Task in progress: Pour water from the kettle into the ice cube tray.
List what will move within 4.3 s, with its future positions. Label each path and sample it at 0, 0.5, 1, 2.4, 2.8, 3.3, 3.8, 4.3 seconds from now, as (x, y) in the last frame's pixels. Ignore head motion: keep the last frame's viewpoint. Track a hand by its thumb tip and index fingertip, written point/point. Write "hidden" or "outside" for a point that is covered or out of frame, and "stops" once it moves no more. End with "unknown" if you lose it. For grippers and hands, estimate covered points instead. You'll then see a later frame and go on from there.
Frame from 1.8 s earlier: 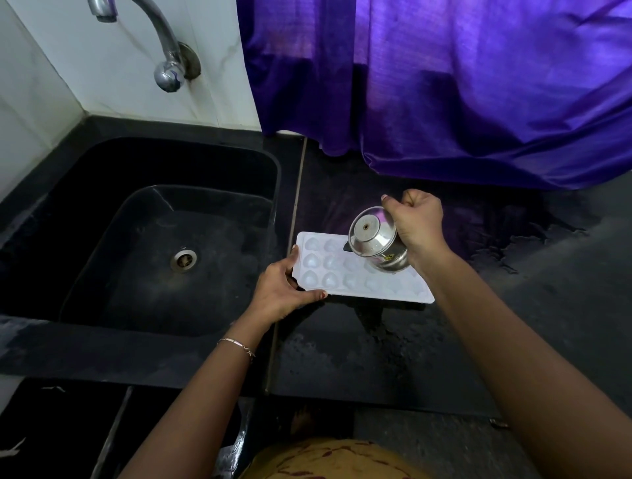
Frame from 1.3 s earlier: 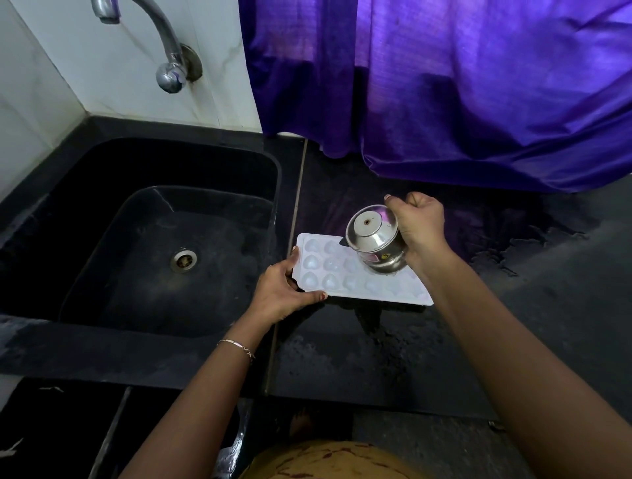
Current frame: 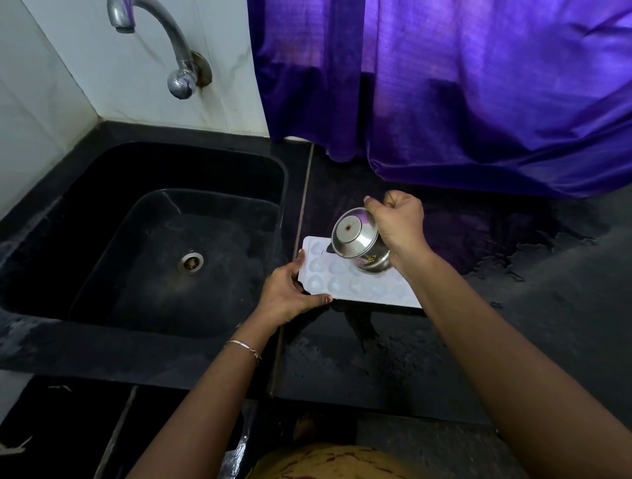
small steel kettle: (361, 240) (400, 245) (474, 287) (474, 291) (470, 284) (459, 277) (457, 277) (445, 269)
right hand: (368, 197)/(389, 211) (417, 217)/(438, 223) (505, 267)/(531, 278) (496, 264)/(515, 274) (498, 261)/(523, 272) (482, 248)/(503, 259) (479, 247)/(500, 257) (469, 242)/(495, 252)

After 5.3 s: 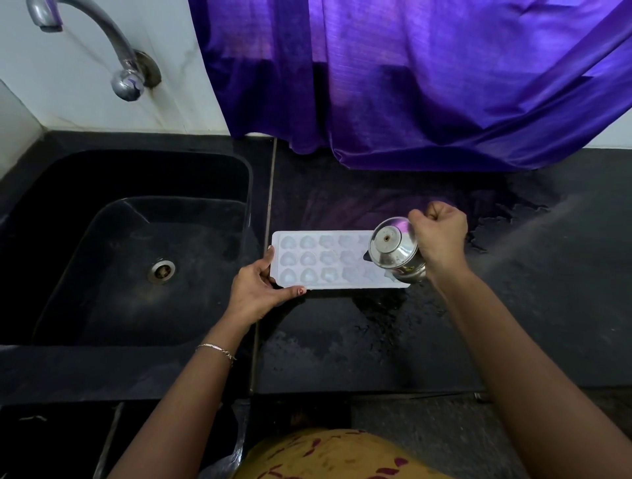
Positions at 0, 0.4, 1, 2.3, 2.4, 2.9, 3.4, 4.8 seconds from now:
small steel kettle: (398, 248) (387, 246) (373, 245) (348, 246) (349, 246) (350, 246) (329, 244) (340, 233)
right hand: (414, 217)/(432, 224) (404, 217)/(424, 221) (384, 212)/(404, 216) (358, 210)/(378, 216) (357, 208)/(378, 216) (360, 209)/(379, 217) (341, 208)/(359, 212) (361, 207)/(378, 210)

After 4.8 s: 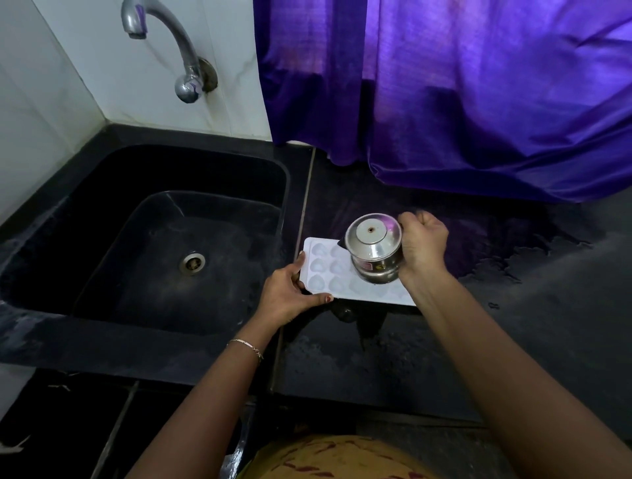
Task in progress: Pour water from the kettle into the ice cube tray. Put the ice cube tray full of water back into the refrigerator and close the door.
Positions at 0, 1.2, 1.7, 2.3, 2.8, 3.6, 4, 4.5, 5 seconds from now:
small steel kettle: (375, 246) (459, 228) (460, 230) (460, 230) (460, 230) (460, 230) hidden hidden hidden
white ice cube tray: (359, 274) (378, 268) (378, 269) (372, 271) (366, 266) (273, 336) outside hidden hidden
left hand: (333, 297)/(300, 253) (334, 297)/(302, 254) (333, 298)/(302, 254) (312, 262)/(306, 256) (297, 257)/(301, 257) (165, 373)/(178, 365) outside unknown
right hand: (399, 222)/(417, 227) (505, 217)/(498, 223) (512, 239)/(495, 234) (435, 278)/(437, 272) (430, 280)/(422, 268) (341, 286)/(327, 277) (246, 397)/(227, 391) outside unknown

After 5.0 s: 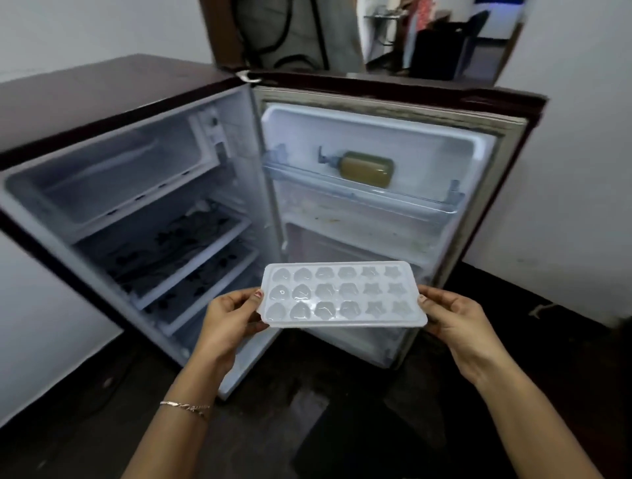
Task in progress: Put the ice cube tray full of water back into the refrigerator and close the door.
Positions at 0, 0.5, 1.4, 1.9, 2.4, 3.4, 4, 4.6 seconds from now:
white ice cube tray: (342, 294) (253, 251) (155, 180) (134, 179) (134, 180) (134, 169) stops
maroon refrigerator door: (373, 225) (373, 225) (373, 225) (373, 225) (373, 225) (373, 225) (408, 180) (430, 210)
left hand: (261, 293)/(270, 293) (180, 284)/(188, 278) (102, 220)/(95, 216) (87, 194)/(81, 189) (90, 199)/(85, 192) (236, 176)/(225, 165) (387, 161)/(388, 147) (404, 195)/(402, 179)
right hand: (417, 298)/(411, 290) (316, 236)/(313, 227) (214, 171)/(203, 163) (176, 156)/(175, 159) (167, 159)/(167, 160) (300, 137)/(291, 134) (490, 82)/(485, 74) (522, 91)/(492, 107)

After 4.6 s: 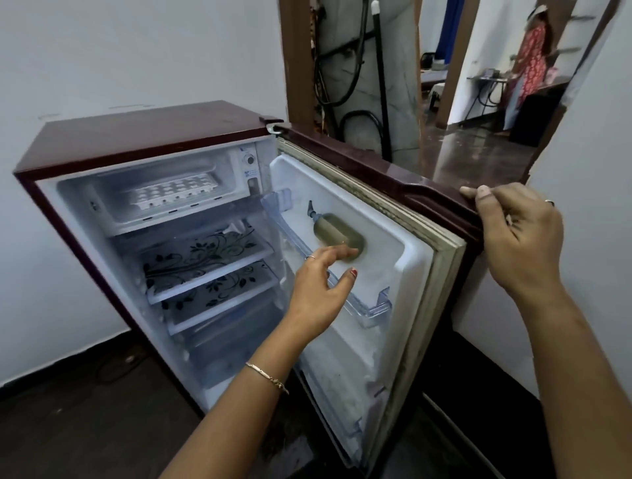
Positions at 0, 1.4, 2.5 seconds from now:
maroon refrigerator door: (354, 291) (226, 248) (212, 238)
left hand: (354, 268)/(358, 250) (36, 207)/outside (40, 194)/outside
right hand: (485, 185)/(465, 195) (159, 206)/(122, 168) (143, 201)/(105, 152)

